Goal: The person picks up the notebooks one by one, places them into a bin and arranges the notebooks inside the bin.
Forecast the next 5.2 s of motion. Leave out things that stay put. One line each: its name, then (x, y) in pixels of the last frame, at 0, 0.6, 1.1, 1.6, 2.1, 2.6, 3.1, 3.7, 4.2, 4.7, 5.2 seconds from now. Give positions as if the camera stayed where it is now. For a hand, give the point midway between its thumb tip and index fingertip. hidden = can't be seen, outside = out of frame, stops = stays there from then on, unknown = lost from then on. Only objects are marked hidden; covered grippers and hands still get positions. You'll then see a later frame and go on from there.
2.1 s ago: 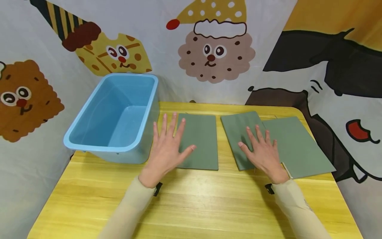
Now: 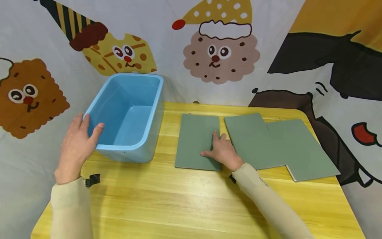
green notebook: (199, 141) (198, 141) (204, 141) (213, 142) (211, 131) (175, 114) (147, 109) (131, 114) (129, 115) (142, 128) (142, 128)
right hand: (210, 142) (210, 138) (219, 133) (230, 133) (233, 126) (202, 109) (168, 101) (144, 101) (138, 102) (140, 106) (176, 118)

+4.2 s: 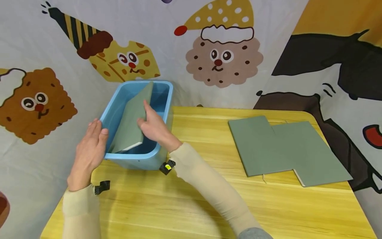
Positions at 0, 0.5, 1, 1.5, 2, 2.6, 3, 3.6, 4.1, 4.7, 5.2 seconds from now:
green notebook: (133, 121) (145, 133) stops
right hand: (142, 108) (143, 112) (179, 122) (220, 129) (243, 144) (252, 153) (246, 154) (262, 145) (261, 144) (259, 140) (263, 141)

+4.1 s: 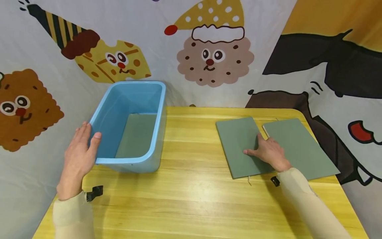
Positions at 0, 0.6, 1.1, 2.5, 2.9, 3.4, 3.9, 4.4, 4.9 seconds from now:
green notebook: (244, 146) (244, 146) (246, 149) (244, 150) (242, 149) (228, 142) (199, 130) (160, 120) (139, 116)
right hand: (254, 142) (251, 139) (256, 140) (261, 140) (260, 139) (250, 132) (223, 119) (185, 106) (159, 101)

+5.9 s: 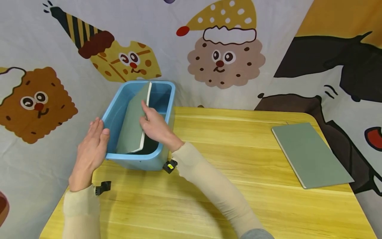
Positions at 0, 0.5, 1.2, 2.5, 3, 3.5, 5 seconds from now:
green notebook: (134, 121) (146, 133) stops
green notebook: (310, 153) (310, 153) (310, 153) (310, 153) (311, 153) (301, 151) (277, 156)
right hand: (141, 106) (137, 110) (192, 123) (280, 135) (287, 144) (276, 149) (286, 149)

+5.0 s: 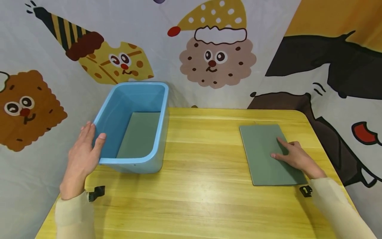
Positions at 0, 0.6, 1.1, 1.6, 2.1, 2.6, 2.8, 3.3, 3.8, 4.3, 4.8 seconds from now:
green notebook: (270, 154) (271, 156) (271, 153) (261, 148) (238, 141) (215, 136) (203, 128) (165, 117) (138, 117) (128, 122) (136, 136)
right hand: (278, 146) (287, 146) (290, 143) (282, 138) (262, 131) (239, 123) (228, 117) (189, 106) (157, 102) (141, 104) (136, 105)

